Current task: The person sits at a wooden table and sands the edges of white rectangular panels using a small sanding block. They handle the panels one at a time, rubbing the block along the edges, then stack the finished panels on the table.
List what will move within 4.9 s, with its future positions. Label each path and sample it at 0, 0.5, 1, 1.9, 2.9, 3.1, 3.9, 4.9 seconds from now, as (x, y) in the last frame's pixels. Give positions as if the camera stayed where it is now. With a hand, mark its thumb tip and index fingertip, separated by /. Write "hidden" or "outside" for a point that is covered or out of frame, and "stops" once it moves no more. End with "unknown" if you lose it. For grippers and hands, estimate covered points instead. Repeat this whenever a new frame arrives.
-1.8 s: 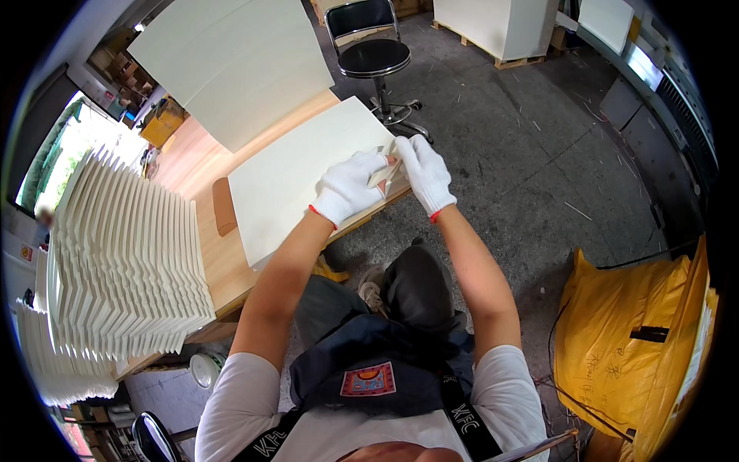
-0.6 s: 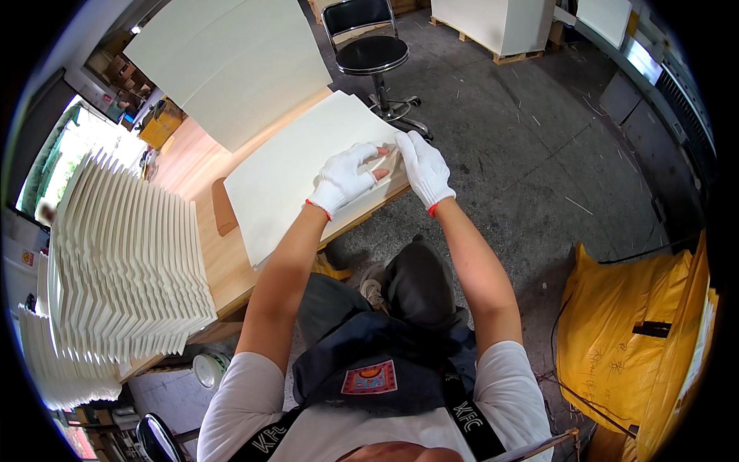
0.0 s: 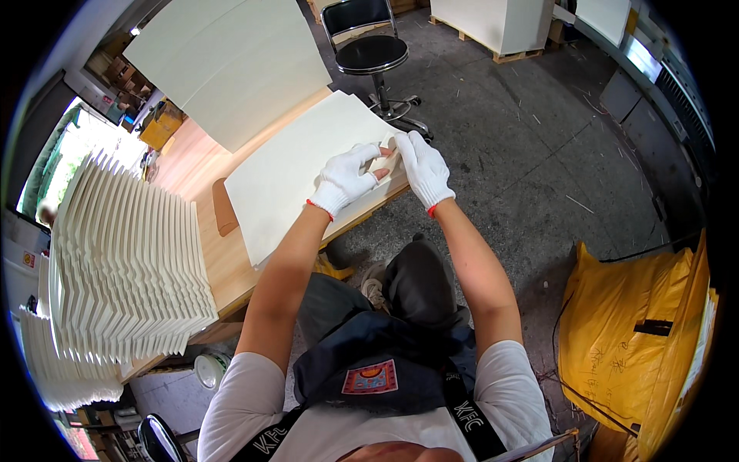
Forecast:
right hand: (402, 152)/(398, 142) (402, 153)/(399, 141) (400, 150)/(402, 143) (401, 140)/(407, 154) (403, 159)/(421, 162) (396, 165)/(417, 163) (400, 142)/(401, 144) (401, 145)/(402, 144)

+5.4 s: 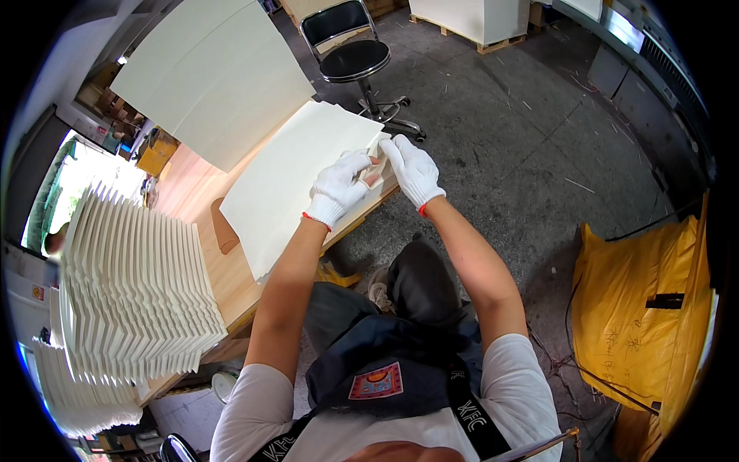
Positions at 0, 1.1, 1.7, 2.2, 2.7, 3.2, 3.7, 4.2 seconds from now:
right hand: (385, 145)/(392, 150) (381, 167)/(400, 157) (385, 145)/(385, 142) stops

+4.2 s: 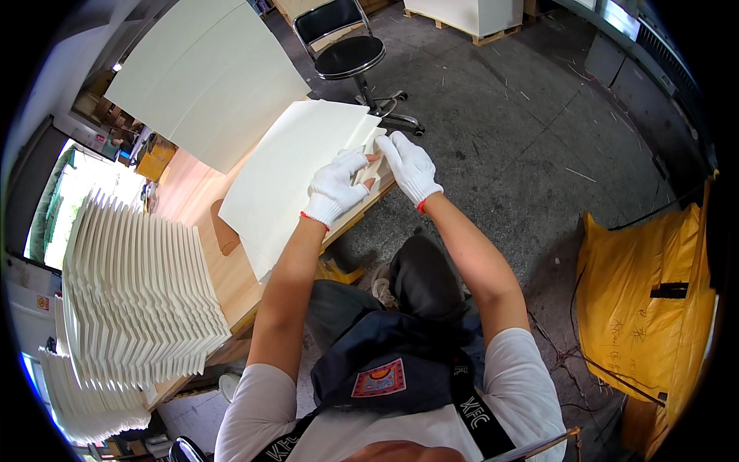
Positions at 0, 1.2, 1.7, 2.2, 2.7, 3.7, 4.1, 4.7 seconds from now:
batch of white paper sheets: (297, 178) (318, 187) (358, 215) (81, 227) (74, 266) (72, 271) (70, 286) (67, 265)
batch of white paper sheets: hidden (286, 201) (286, 201) (286, 201) (286, 201) (286, 201) (286, 201) (301, 188)
left hand: (367, 180)/(373, 158) (298, 288)/(304, 264) (307, 289)/(304, 271) (102, 373)/(91, 364) (56, 326)/(58, 320) (60, 324)/(62, 320) (72, 370)/(65, 350) (326, 237)/(315, 203)
right hand: (382, 145)/(385, 147) (340, 225)/(340, 204) (414, 262)/(410, 247) (92, 248)/(97, 226) (47, 253)/(66, 244) (248, 133)/(259, 141) (347, 111)/(343, 122) (405, 150)/(411, 159)

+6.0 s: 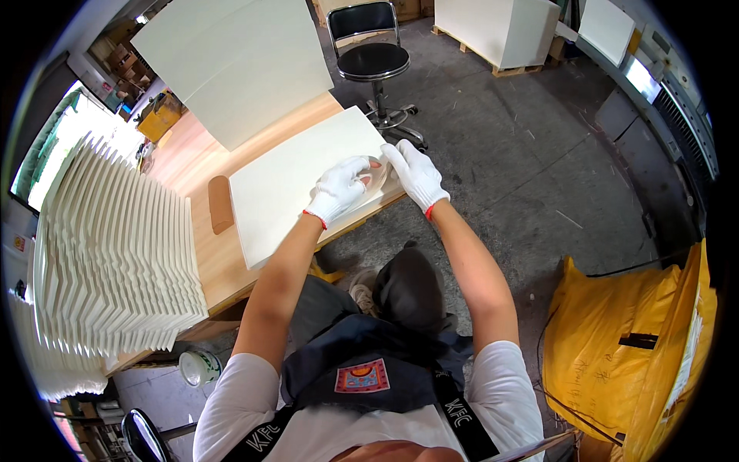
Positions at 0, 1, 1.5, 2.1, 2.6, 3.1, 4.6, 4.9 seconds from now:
left hand: (366, 178)/(375, 169) (373, 183)/(376, 168) (364, 173)/(373, 158) (369, 181)/(375, 169) (376, 188)/(376, 167) stops
right hand: (386, 149)/(396, 162) (395, 157)/(395, 155) (395, 162)/(413, 169) (394, 150)/(400, 162) (397, 152)/(401, 163) stops

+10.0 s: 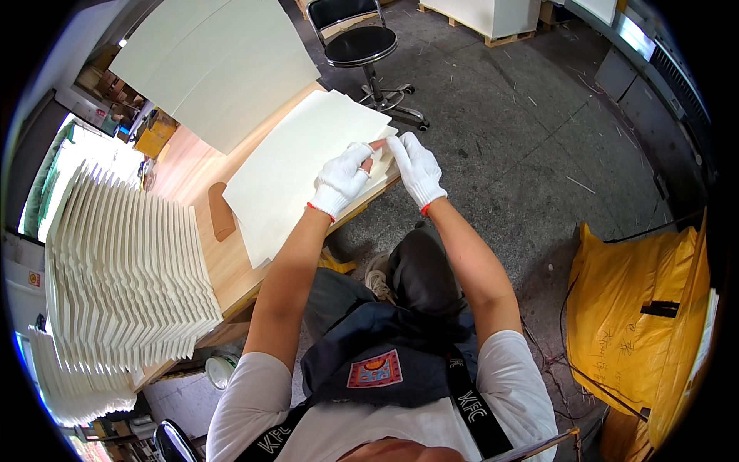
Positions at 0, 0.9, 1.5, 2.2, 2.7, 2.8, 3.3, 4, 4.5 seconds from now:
left hand: (372, 167)/(378, 154) (372, 181)/(376, 164) (373, 166)/(374, 150) (369, 170)/(376, 157) (372, 168)/(378, 152) (370, 168)/(379, 154) (374, 172)/(380, 159) (374, 174)/(383, 155) (365, 191)/(370, 170)
right hand: (392, 142)/(398, 147) (396, 160)/(414, 162) (391, 144)/(396, 147) (391, 144)/(396, 145) (392, 144)/(398, 148) (393, 146)/(397, 147) (391, 150)/(395, 146) (392, 144)/(399, 149) (377, 145)/(363, 149)

